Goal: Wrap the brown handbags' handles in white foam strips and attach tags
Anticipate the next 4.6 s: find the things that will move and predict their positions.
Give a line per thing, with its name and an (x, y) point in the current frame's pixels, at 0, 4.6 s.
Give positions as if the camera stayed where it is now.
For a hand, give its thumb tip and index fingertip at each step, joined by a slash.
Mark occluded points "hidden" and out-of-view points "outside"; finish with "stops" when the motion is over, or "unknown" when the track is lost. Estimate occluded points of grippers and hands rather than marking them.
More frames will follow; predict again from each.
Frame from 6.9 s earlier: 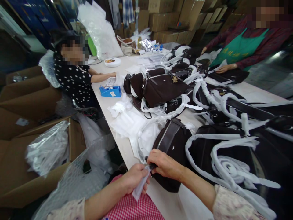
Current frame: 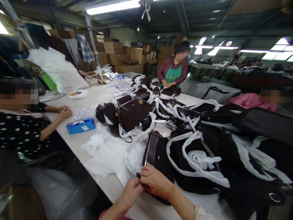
right hand: (142, 185)/(143, 187) outside

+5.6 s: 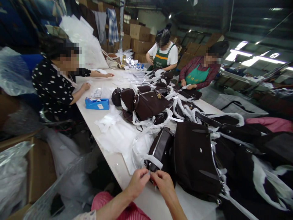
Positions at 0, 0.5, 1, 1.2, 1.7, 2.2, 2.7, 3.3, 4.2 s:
dark brown handbag with foam-wrapped handles: (160, 152) (160, 152) (160, 152) (160, 152) (165, 165) (165, 164) (165, 166) (163, 162) (163, 162)
small white foam strip: (150, 175) (148, 177) (146, 180) (147, 178) (145, 174) (144, 174) (145, 179) (143, 180) (148, 183)
left hand: (150, 173)/(150, 180) (150, 172)/(147, 178) (149, 171)/(148, 181) (147, 172)/(147, 181) (148, 175)/(151, 181) (148, 178)/(152, 184) (148, 179)/(150, 186) (149, 175)/(149, 182) (151, 177)/(149, 184)
right hand: (151, 172)/(154, 183) (149, 178)/(151, 183) (147, 176)/(148, 180) (149, 178)/(151, 185) (146, 166)/(144, 171) (149, 175)/(143, 172) (149, 174)/(142, 168) (152, 181)/(152, 185) (155, 187)/(149, 189)

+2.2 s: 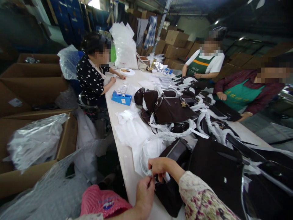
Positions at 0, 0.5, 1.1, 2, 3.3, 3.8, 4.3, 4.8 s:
dark brown handbag with foam-wrapped handles: (174, 174) (174, 176) (173, 171) (173, 171) (173, 171) (173, 161) (173, 169) (171, 163)
small white foam strip: (150, 174) (150, 178) (148, 179) (153, 184) (154, 183) (151, 178) (150, 182) hidden
left hand: (153, 179)/(156, 186) (153, 179)/(153, 188) (155, 177)/(153, 183) (157, 179)/(154, 185) (157, 178)/(154, 180) (155, 180)/(152, 182) (154, 178)/(151, 182) (154, 178)/(149, 185)
right hand: (155, 177)/(149, 172) (156, 175)/(150, 167) (157, 183)/(156, 187) (160, 190)/(152, 190) (151, 193)/(148, 187) (158, 179)/(150, 172) (155, 177)/(151, 179) (159, 188)/(150, 181)

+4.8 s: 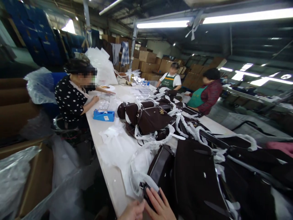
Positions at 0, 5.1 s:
dark brown handbag with foam-wrapped handles: (160, 174) (182, 160)
left hand: (145, 199)/(142, 209) (162, 140)/(160, 133)
right hand: (152, 208)/(142, 203) (272, 206)/(279, 187)

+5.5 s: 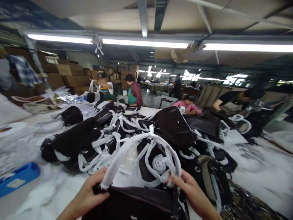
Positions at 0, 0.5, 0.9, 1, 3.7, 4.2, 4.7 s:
dark brown handbag with foam-wrapped handles: (136, 205) outside (137, 216) (137, 219) (136, 207) stops
left hand: (109, 193)/(111, 188) (134, 201)/(139, 182) (144, 201)/(147, 194) (146, 200)/(148, 194) (165, 213)/(166, 211) (164, 211)/(163, 216) (165, 203)/(161, 212)
right hand: (169, 176)/(165, 175) (167, 186)/(164, 187) (168, 176)/(165, 173) (170, 178)/(168, 177) unknown

